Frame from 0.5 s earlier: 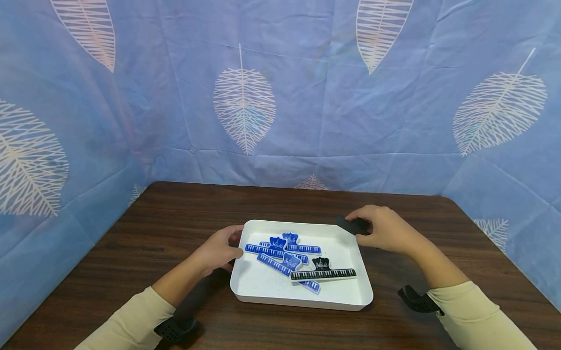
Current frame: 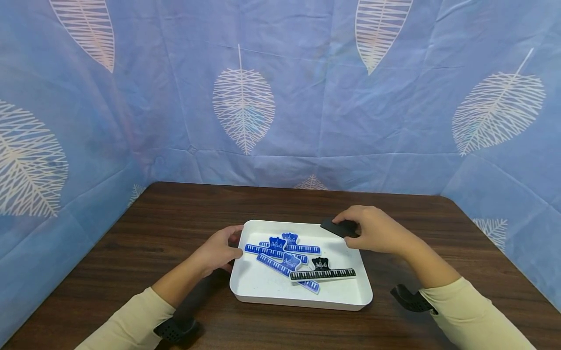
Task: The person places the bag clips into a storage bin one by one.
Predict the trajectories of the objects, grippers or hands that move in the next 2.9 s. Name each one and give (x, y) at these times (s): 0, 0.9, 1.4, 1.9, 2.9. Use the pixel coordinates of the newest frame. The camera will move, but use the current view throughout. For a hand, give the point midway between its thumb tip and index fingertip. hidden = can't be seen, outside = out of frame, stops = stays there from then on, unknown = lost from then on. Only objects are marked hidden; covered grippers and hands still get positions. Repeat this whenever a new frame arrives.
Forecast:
black bag clip: (345, 228) (325, 234) (314, 247) (312, 257) (333, 283)
right hand: (346, 231) (327, 239) (318, 251) (318, 262) unknown

